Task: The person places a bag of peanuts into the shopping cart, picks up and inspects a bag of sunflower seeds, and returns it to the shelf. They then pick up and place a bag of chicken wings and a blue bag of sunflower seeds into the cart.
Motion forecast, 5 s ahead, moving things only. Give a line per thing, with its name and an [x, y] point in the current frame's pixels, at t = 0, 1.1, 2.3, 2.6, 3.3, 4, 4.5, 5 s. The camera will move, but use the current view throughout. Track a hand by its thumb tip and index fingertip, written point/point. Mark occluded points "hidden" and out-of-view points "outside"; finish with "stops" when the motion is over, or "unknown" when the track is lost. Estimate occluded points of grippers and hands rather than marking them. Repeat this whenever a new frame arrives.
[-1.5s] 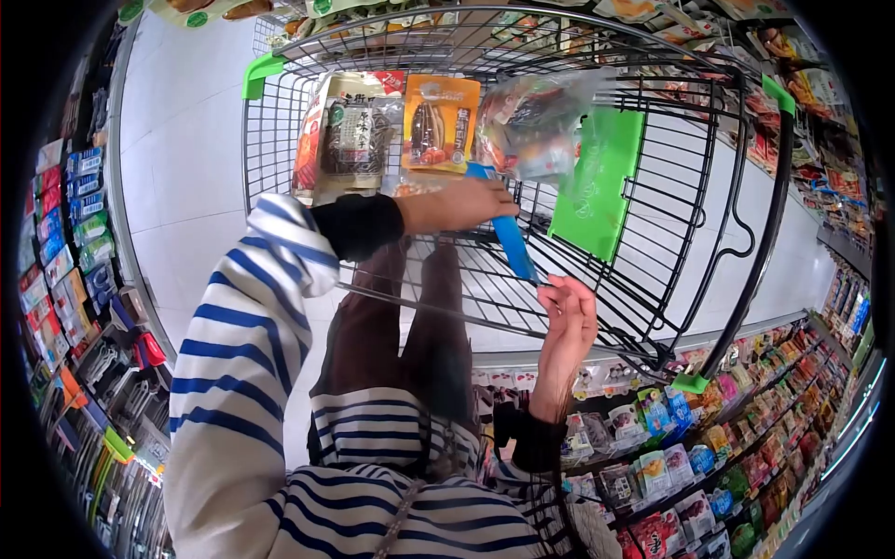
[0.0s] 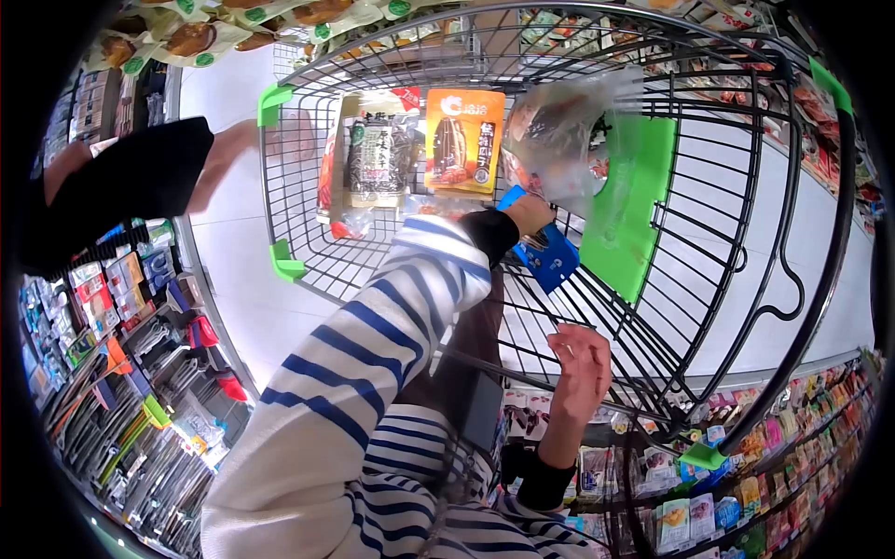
red and white bag of chicken wings: [330, 168] [327, 159] [442, 126] [449, 133] stops
left hand: [535, 228]/[546, 219] [331, 163]/[321, 158] [427, 157]/[438, 138] [361, 161]/[361, 150] [313, 271]/[308, 254] [343, 306]/[344, 295] [353, 305]/[356, 299] [354, 307]/[350, 292]
right hand: [590, 347]/[576, 333] [502, 319]/[493, 305] [503, 320]/[494, 305] [504, 316]/[494, 300] [521, 359]/[519, 344] [498, 381]/[511, 372] [506, 379]/[517, 374] [569, 452]/[569, 440]

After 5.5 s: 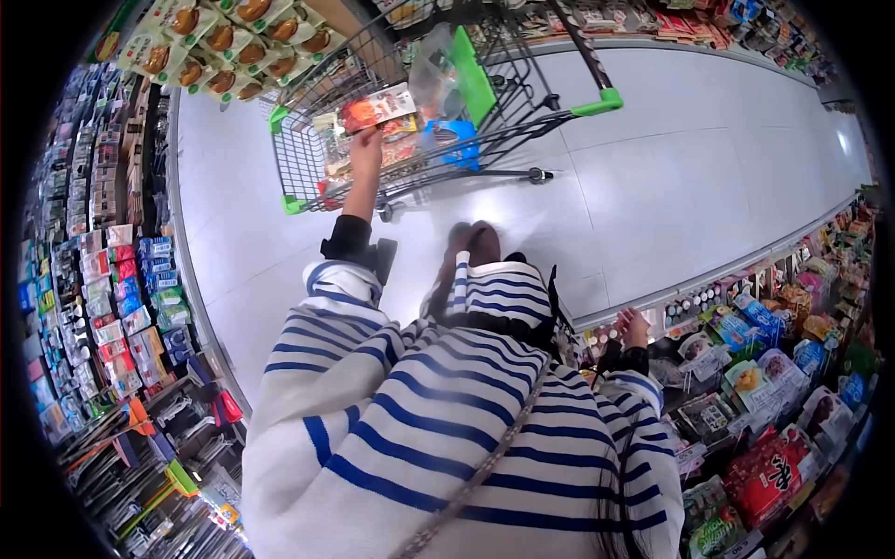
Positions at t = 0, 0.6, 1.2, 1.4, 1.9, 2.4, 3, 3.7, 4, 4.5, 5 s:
wire shopping cart with green trim: [427, 119] [431, 101] [415, 111] [404, 107] [404, 107] [404, 107] [404, 107] [404, 107] [404, 107] hidden hidden
left hand: [381, 127]/[378, 125] [595, 43]/[572, 32] [629, 34]/[608, 14] [694, 34]/[683, 16] [808, 72]/[802, 63] [773, 31]/[767, 25] [774, 15]/[768, 9] unknown
right hand: [630, 309]/[625, 306] [665, 292]/[658, 292] [727, 215]/[722, 215] [764, 185]/[758, 184] [822, 110]/[815, 105] [803, 70]/[794, 67] unknown

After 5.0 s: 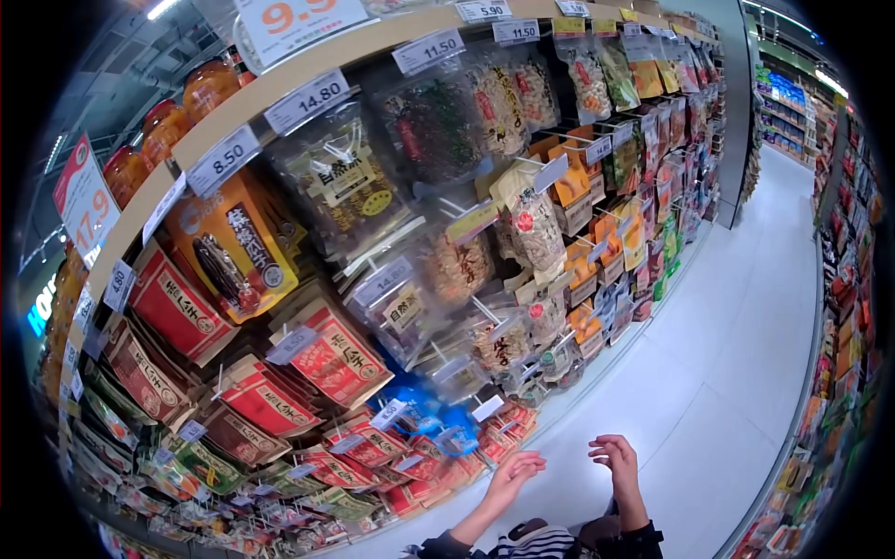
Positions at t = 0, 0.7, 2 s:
left hand: [534, 467]/[537, 454] [671, 372]/[666, 365] [650, 251]/[645, 249]
right hand: [608, 443]/[600, 440] [719, 349]/[710, 349] [683, 158]/[675, 161]

